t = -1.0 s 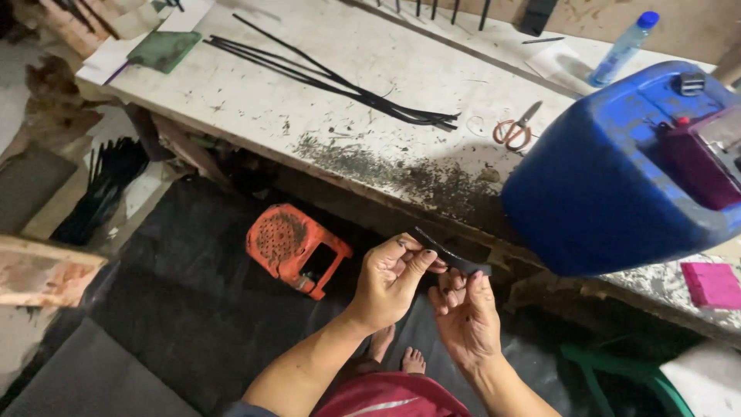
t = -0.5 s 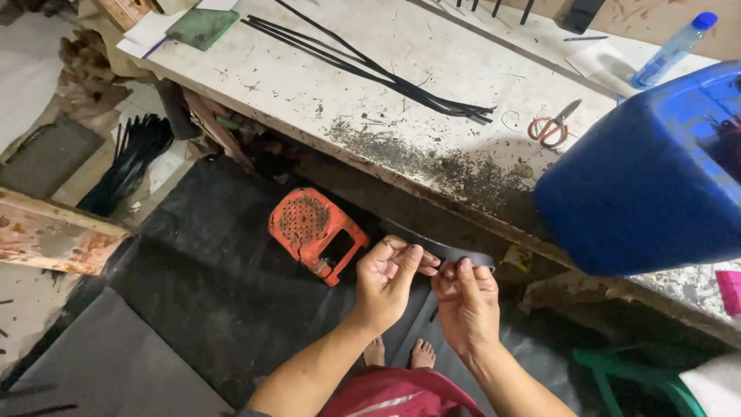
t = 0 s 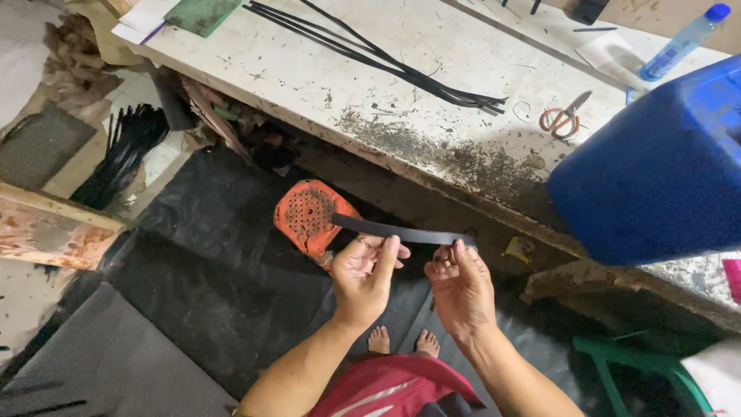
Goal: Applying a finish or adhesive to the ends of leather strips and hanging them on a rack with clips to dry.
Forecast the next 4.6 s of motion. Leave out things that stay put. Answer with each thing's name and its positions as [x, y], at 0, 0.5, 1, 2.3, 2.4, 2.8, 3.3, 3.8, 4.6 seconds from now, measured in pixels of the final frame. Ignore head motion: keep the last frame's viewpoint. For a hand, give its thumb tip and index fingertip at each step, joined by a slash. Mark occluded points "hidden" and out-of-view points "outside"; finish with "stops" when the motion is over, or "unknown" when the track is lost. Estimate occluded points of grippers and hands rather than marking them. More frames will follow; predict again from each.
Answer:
wide black leather strip: [394, 232] [362, 234] [351, 243] [352, 258] [352, 257] [352, 257] [349, 261] [351, 258] [372, 254]
left hand: [396, 241]/[398, 246] [378, 247]/[381, 248] [389, 249]/[393, 256] [377, 262]/[384, 272] [371, 263]/[378, 279] [362, 263]/[356, 294] [363, 264]/[371, 290] [357, 267]/[367, 278] [360, 267]/[366, 282]
right hand: [459, 244]/[459, 260] [432, 242]/[430, 251] [413, 241]/[412, 246] [401, 256]/[400, 262] [414, 250]/[415, 263] [418, 246]/[423, 253] [398, 255]/[396, 259] [396, 254]/[398, 263] [413, 248]/[411, 252]

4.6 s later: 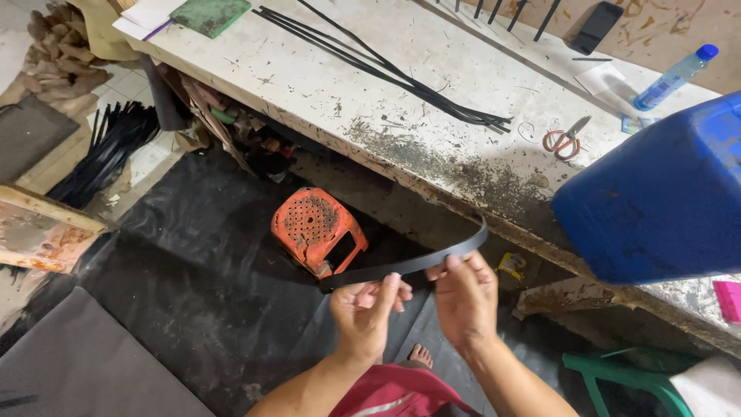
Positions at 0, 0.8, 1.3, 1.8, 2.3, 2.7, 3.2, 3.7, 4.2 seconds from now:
wide black leather strip: [408, 265] [443, 252] [448, 250] [394, 230] [363, 205] [312, 186] [249, 145] [213, 85] [159, 6]
left hand: [396, 278]/[401, 294] [394, 268]/[396, 301] [387, 275]/[393, 291] [378, 243]/[382, 254] [359, 209]/[363, 237] [311, 191]/[312, 218] [247, 154]/[220, 191] [198, 92]/[200, 121] [135, 15]/[138, 41]
right hand: [450, 260]/[448, 264] [495, 248]/[495, 251] [549, 234]/[557, 234] [466, 208]/[479, 216] [417, 181]/[431, 175] [368, 163]/[382, 162] [315, 123]/[322, 97] [265, 58]/[274, 61] outside

